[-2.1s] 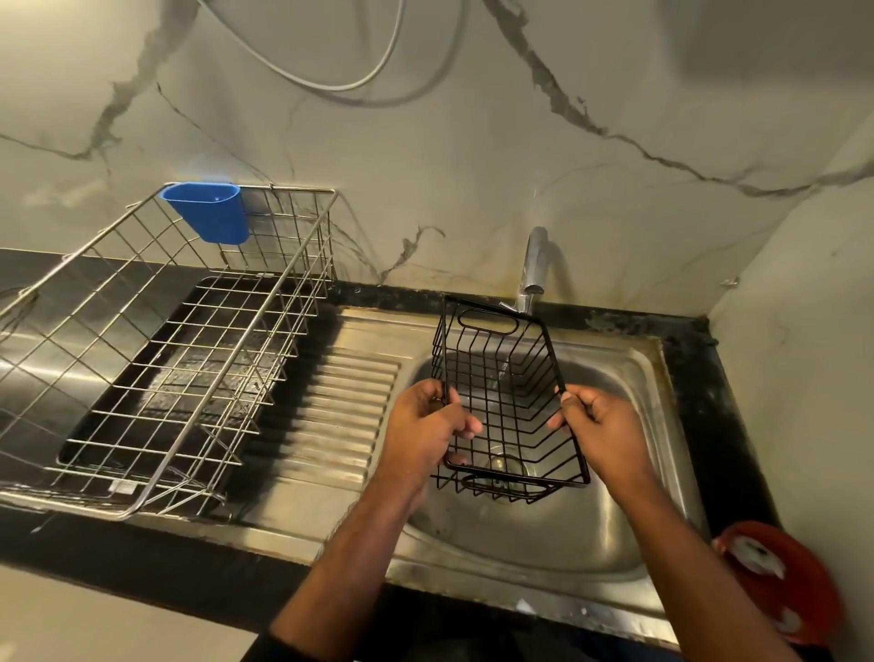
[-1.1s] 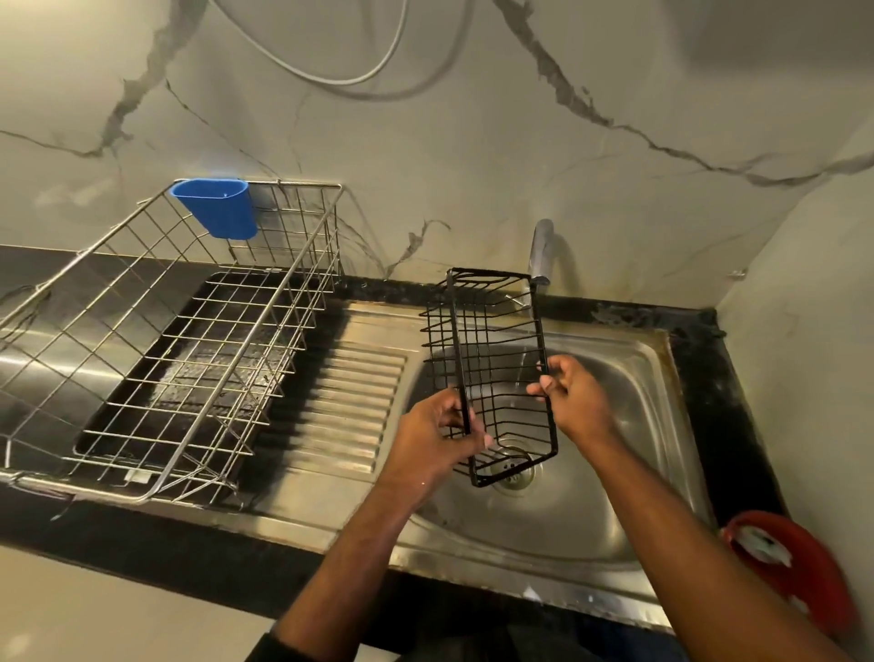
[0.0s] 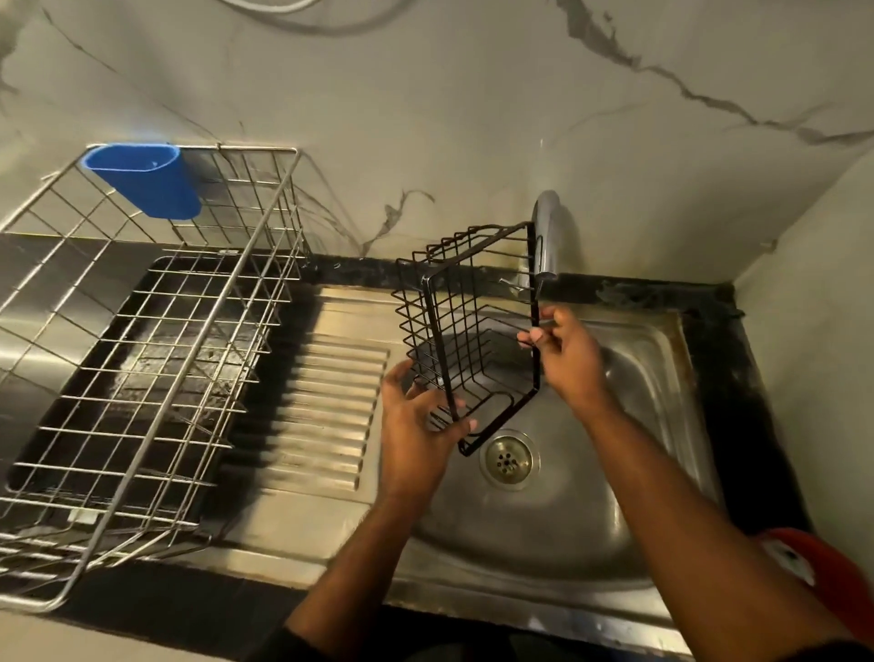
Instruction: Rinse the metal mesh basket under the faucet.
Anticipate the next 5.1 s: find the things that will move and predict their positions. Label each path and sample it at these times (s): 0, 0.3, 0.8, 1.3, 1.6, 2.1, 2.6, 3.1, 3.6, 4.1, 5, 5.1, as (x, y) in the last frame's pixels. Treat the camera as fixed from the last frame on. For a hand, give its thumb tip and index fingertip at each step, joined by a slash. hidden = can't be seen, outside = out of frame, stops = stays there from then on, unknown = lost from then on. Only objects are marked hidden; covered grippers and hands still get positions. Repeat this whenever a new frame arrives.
black wire mesh basket: (468, 332) (465, 323) (447, 318) (443, 322) (445, 349) (446, 357) (482, 372) (496, 371) (544, 365) (579, 371) (526, 357) (519, 365)
left hand: (480, 418)/(465, 395) (476, 412)/(465, 393) (469, 404)/(456, 389) (429, 381)/(418, 372) (410, 397)/(412, 387) (413, 408)/(426, 402) (474, 427)/(486, 432) (408, 376)/(483, 411) (467, 358)/(480, 371) (518, 341)/(521, 332) (503, 312)/(510, 339) (495, 318)/(507, 341)
right hand: (537, 331)/(535, 313) (530, 324)/(527, 306) (509, 313)/(508, 299) (529, 285)/(509, 291) (535, 288)/(534, 284) (539, 310)/(524, 326) (525, 309)/(517, 313) (554, 314)/(547, 341) (602, 343)/(595, 374) (642, 369)/(627, 395) (608, 309)/(583, 305) (601, 297)/(575, 298)

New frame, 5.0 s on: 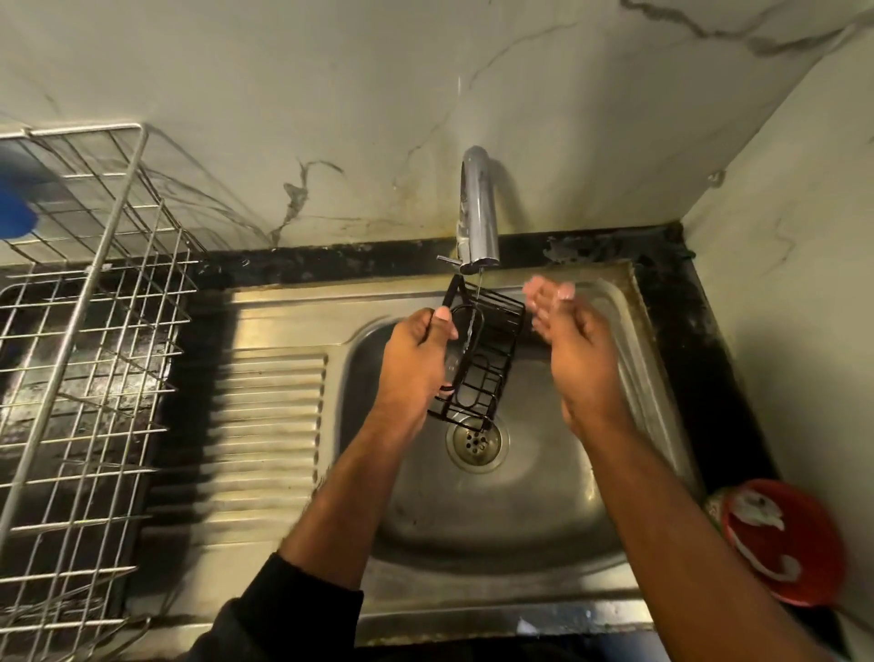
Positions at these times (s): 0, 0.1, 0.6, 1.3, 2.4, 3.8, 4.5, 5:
black wire mesh basket: (477, 352) (470, 360) (446, 380) (486, 366) (535, 355) (501, 397) (404, 486) (458, 501)
left hand: (442, 304)/(455, 333) (435, 311)/(453, 335) (418, 339)/(439, 352) (461, 327)/(485, 329) (458, 325)/(476, 321) (487, 408)/(467, 405) (490, 504)/(467, 489) (413, 465)/(390, 434)
right hand: (560, 286)/(532, 281) (551, 272)/(522, 275) (484, 261)/(466, 266) (549, 272)/(521, 298) (580, 318)/(574, 343) (569, 359)/(555, 360) (464, 429)/(444, 431) (517, 402)/(496, 430)

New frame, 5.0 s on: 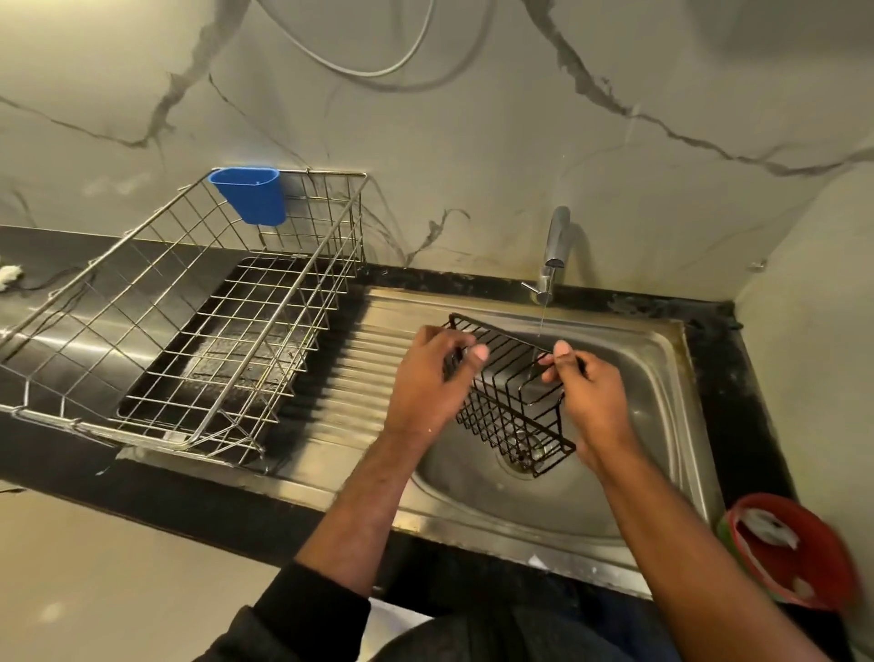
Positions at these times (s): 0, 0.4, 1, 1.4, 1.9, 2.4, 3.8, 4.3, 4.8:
black wire mesh basket: (508, 396) (543, 387) (590, 383) (573, 369) (548, 371) (502, 368) (522, 349) (512, 356) (500, 365)
left hand: (487, 348)/(475, 339) (486, 394)/(478, 382) (544, 381)/(529, 367) (537, 347)/(521, 355) (522, 335)/(514, 343) (496, 332)/(484, 342) (506, 325)/(499, 344) (494, 336)/(498, 352) (484, 334)/(495, 347)
right hand: (559, 340)/(542, 361) (629, 362)/(612, 366) (688, 390)/(664, 385) (670, 391)/(649, 390) (648, 386)/(614, 398) (577, 341)/(565, 348) (520, 278)/(517, 278) (556, 273)/(543, 275) (553, 304)/(540, 311)

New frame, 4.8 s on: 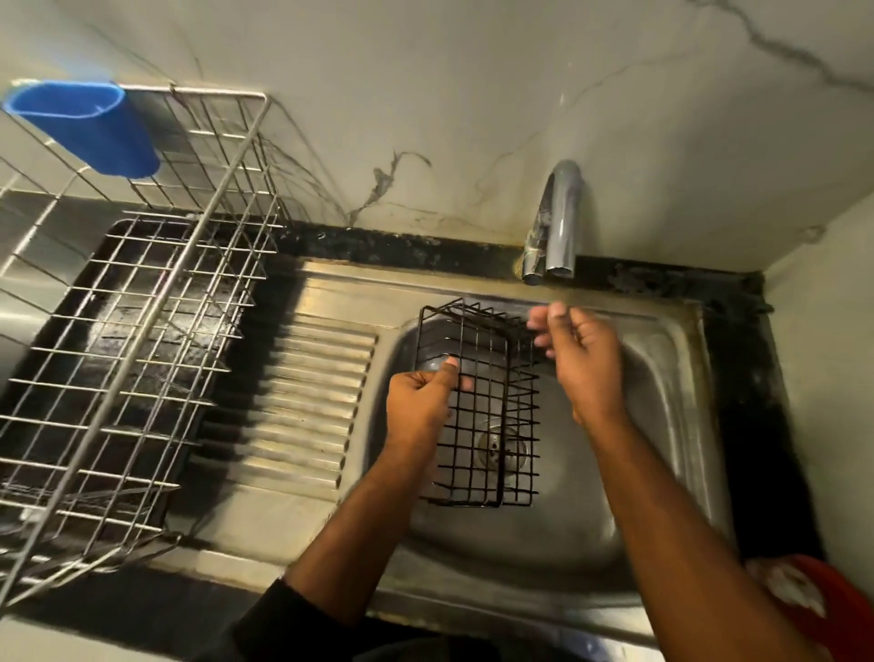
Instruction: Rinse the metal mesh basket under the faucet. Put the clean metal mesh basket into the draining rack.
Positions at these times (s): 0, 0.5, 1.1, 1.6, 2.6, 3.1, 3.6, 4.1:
black wire mesh basket: (477, 405) (488, 467) (463, 494) (33, 380) (63, 221) (72, 283) (105, 296) (115, 305)
left hand: (454, 357)/(470, 382) (464, 423)/(472, 438) (409, 455)/(424, 471) outside outside/(8, 199) (23, 249)/(31, 255) (50, 261)/(76, 265) (64, 273)/(86, 262)
right hand: (550, 308)/(530, 316) (584, 406)/(574, 426) (536, 470)/(535, 447) (30, 349)/(139, 362) (111, 246)/(130, 236) (111, 298)/(146, 290) (145, 289)/(167, 286) (149, 289)/(175, 283)

